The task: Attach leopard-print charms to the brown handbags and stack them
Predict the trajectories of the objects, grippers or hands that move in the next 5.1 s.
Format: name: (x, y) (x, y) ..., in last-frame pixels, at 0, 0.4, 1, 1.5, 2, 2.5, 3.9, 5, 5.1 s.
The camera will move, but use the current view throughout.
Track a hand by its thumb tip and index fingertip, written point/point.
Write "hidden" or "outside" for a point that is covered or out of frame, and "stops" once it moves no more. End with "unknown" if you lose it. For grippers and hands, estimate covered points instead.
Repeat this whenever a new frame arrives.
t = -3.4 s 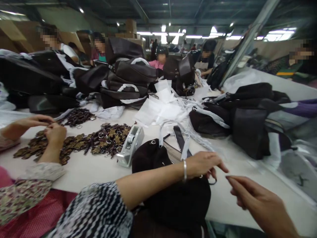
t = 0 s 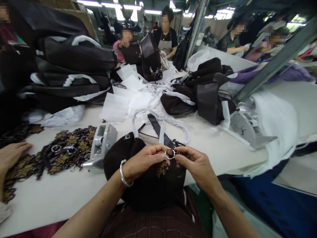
leopard-print charm with ring and beaded cord: (165, 164) (162, 163) (161, 162) (157, 167) (163, 164) (163, 155) (162, 159) (172, 160) (173, 160)
left hand: (168, 155)/(172, 156) (163, 156)/(169, 154) (162, 156)/(164, 155) (162, 155)/(164, 155) (161, 154)/(164, 149) (157, 151)/(160, 152) (157, 147)/(158, 152) (157, 152)/(157, 153) (157, 153)/(158, 153)
right hand: (176, 156)/(174, 151) (173, 156)/(172, 151) (169, 157)/(171, 153) (169, 161)/(164, 158) (164, 161)/(166, 163) (165, 147)/(166, 151) (165, 153)/(158, 155) (170, 149)/(170, 157) (171, 149)/(171, 156)

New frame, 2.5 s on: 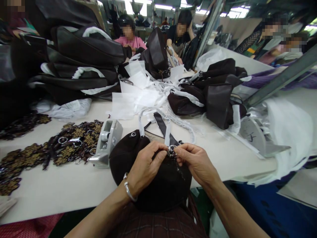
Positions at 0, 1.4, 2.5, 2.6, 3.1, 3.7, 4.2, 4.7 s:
leopard-print charm with ring and beaded cord: (174, 157) (173, 162) (179, 163) (181, 163) (180, 161) (176, 160) (174, 160) (167, 159)
left hand: (167, 153)/(171, 154) (169, 149)/(169, 154) (164, 152)/(164, 154) (163, 153)/(163, 153) (172, 148)/(167, 151) (170, 151)/(166, 153) (169, 150)/(166, 153) (165, 150)/(164, 149)
right hand: (176, 150)/(176, 153) (177, 155)/(168, 157) (179, 151)/(178, 159) (179, 151)/(178, 158) (178, 149)/(177, 157) (174, 149)/(174, 155) (172, 148)/(172, 155) (172, 159)/(170, 154)

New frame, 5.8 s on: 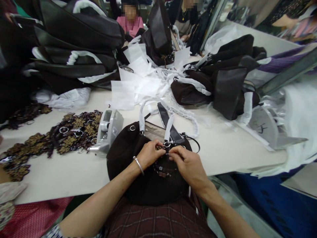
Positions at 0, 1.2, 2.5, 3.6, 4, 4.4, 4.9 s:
left hand: (164, 152)/(164, 149) (161, 146)/(164, 147) (166, 144)/(163, 149) (166, 145)/(165, 149) (164, 145)/(165, 148) stops
right hand: (172, 154)/(169, 155) (168, 149)/(165, 145) (170, 147)/(167, 148) (171, 146)/(170, 147) (172, 148)/(171, 147) (172, 147)/(171, 146) (170, 146)/(170, 146)

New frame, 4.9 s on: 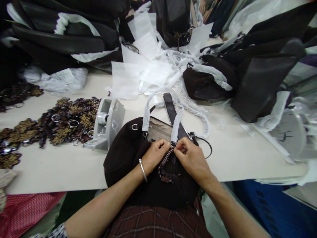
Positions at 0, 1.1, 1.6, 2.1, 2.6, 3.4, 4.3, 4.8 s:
leopard-print charm with ring and beaded cord: (165, 165) (167, 165) (166, 165) (166, 165) (166, 166) (165, 168) (165, 167) (168, 171)
left hand: (172, 145)/(170, 151) (171, 137)/(170, 139) (172, 143)/(175, 145) (174, 140)/(171, 134) (176, 140)/(171, 136) (170, 142)/(170, 146) (174, 140)/(174, 143) (184, 143)/(187, 142)
right hand: (178, 149)/(178, 149) (177, 141)/(178, 146) (176, 140)/(176, 143) (178, 144)/(179, 137) (177, 144)/(175, 145) (181, 139)/(179, 138) (181, 144)/(177, 138) (191, 146)/(189, 143)

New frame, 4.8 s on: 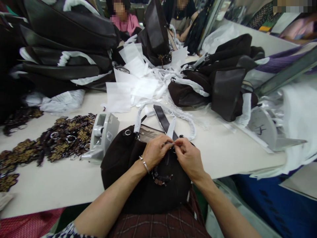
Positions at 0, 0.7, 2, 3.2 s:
left hand: (171, 145)/(174, 143) (170, 146)/(171, 147) (164, 140)/(163, 144) (164, 144)/(165, 148)
right hand: (177, 146)/(175, 144) (173, 149)/(172, 147) (169, 142)/(167, 139) (168, 144)/(168, 145)

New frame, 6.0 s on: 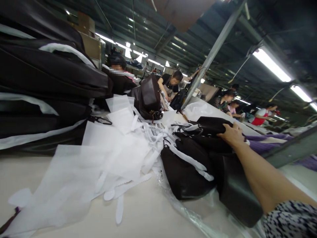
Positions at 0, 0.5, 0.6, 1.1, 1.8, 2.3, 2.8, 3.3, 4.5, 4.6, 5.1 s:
dark brown handbag with white-wrapped handles: (216, 126) (223, 110) (234, 100) (300, 176) hidden hidden hidden hidden hidden hidden hidden
right hand: (217, 134)/(222, 126) (245, 101)/(250, 103) (270, 84)/(273, 89) unknown

